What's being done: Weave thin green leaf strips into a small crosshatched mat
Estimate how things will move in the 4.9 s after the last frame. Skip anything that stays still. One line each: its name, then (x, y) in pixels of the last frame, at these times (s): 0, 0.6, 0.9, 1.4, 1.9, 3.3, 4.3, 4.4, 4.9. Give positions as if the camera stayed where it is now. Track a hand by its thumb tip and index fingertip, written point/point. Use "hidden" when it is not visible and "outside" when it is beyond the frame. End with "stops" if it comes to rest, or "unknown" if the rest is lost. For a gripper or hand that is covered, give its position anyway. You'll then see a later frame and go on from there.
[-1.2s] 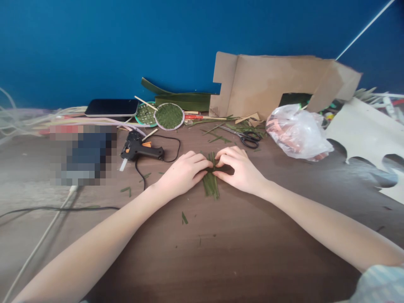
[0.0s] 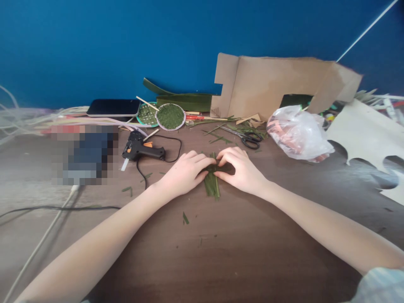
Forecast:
left hand: (206, 171)/(214, 165) (208, 171)/(215, 166) (207, 171)/(215, 166) (206, 171)/(214, 166) (204, 173)/(204, 166) (204, 173)/(210, 164) (206, 173)/(207, 169) stops
right hand: (216, 172)/(223, 170) (215, 173)/(223, 170) (215, 173)/(223, 170) (215, 173)/(223, 171) (216, 174)/(224, 171) (215, 174)/(223, 170) (214, 173)/(215, 169) stops

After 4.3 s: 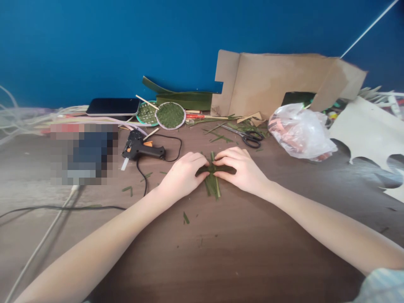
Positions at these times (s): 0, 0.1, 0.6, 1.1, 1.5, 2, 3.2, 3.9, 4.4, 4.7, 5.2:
left hand: (207, 173)/(208, 169) (207, 172)/(208, 169) (207, 172)/(208, 169) (206, 172)/(207, 170) (206, 172)/(207, 169) (207, 172)/(212, 167) (208, 172)/(213, 166) stops
right hand: (214, 173)/(215, 168) (215, 172)/(215, 166) (215, 172)/(213, 168) (215, 172)/(214, 166) (215, 172)/(213, 166) (215, 172)/(215, 167) (223, 163)/(219, 164) stops

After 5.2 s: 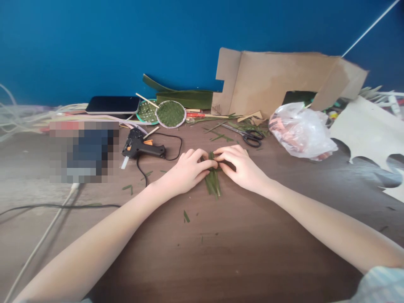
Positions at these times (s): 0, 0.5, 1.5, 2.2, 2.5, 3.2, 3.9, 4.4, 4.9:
left hand: (207, 171)/(215, 167) (203, 171)/(208, 161) (197, 166)/(200, 166) (194, 164)/(197, 167) (194, 165)/(196, 168) (194, 165)/(196, 169) (192, 165)/(196, 169) (193, 165)/(196, 166) (194, 172)/(197, 172)
right hand: (222, 163)/(216, 165) (222, 164)/(216, 163) (222, 164)/(216, 163) (215, 172)/(203, 169) (214, 172)/(202, 169) (215, 171)/(202, 171) (225, 159)/(215, 162) (240, 152)/(230, 158) (247, 140)/(238, 138)

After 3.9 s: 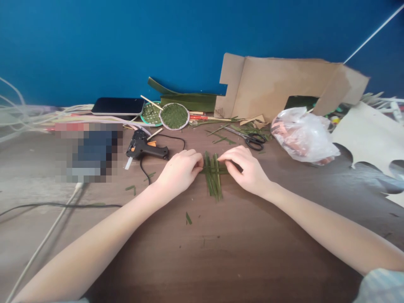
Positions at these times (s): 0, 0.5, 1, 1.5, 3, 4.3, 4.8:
thin green leaf strip: (246, 158) (246, 158) (246, 158) (250, 169) (228, 160) (214, 171) (222, 169)
left hand: (196, 167)/(199, 171) (196, 167)/(200, 168) (197, 174)/(200, 174) (193, 169)/(194, 170) (199, 179)/(198, 186) (200, 177)/(199, 173) (198, 177)/(193, 177)
right hand: (228, 162)/(219, 164) (243, 155)/(233, 160) (250, 143)/(241, 141) (245, 159)/(248, 151) (225, 157)/(225, 157) (215, 177)/(216, 178) (223, 163)/(229, 167)

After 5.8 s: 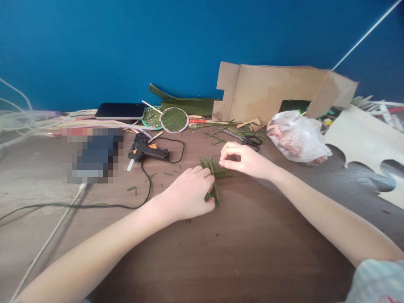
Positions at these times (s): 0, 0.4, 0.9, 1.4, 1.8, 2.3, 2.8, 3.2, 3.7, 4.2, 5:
thin green leaf strip: (220, 168) (215, 188) (212, 188) hidden hidden hidden hidden hidden hidden hidden hidden
left hand: (210, 197)/(207, 194) (200, 186)/(203, 189) (202, 184)/(205, 184) (201, 180)/(200, 176) (197, 178)/(198, 175) (196, 175)/(199, 174) (192, 176)/(205, 177) (196, 175)/(205, 177) (210, 178)/(205, 179) (204, 176)/(202, 182) (204, 176)/(203, 181)
right hand: (220, 164)/(225, 167) (226, 185)/(231, 186) (215, 189)/(222, 189) (214, 185)/(221, 186) (211, 179)/(218, 181) (211, 176)/(218, 178) (211, 176)/(217, 178) (211, 173)/(220, 176) (209, 170)/(217, 177) (217, 202)/(218, 200) (219, 193)/(220, 199)

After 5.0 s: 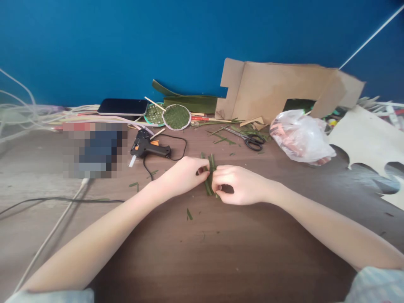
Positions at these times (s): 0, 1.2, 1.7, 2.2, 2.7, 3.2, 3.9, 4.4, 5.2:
left hand: (206, 173)/(205, 179) (205, 176)/(206, 177) (206, 176)/(208, 178) (208, 172)/(205, 177) (202, 173)/(210, 178) (201, 171)/(214, 177) stops
right hand: (221, 191)/(221, 197) (219, 153)/(220, 158) (218, 158)/(217, 161) (216, 170)/(222, 171) (217, 174)/(219, 172) (218, 174)/(218, 173) (222, 174)/(228, 173) (229, 174)/(225, 173) (225, 169)/(221, 175)

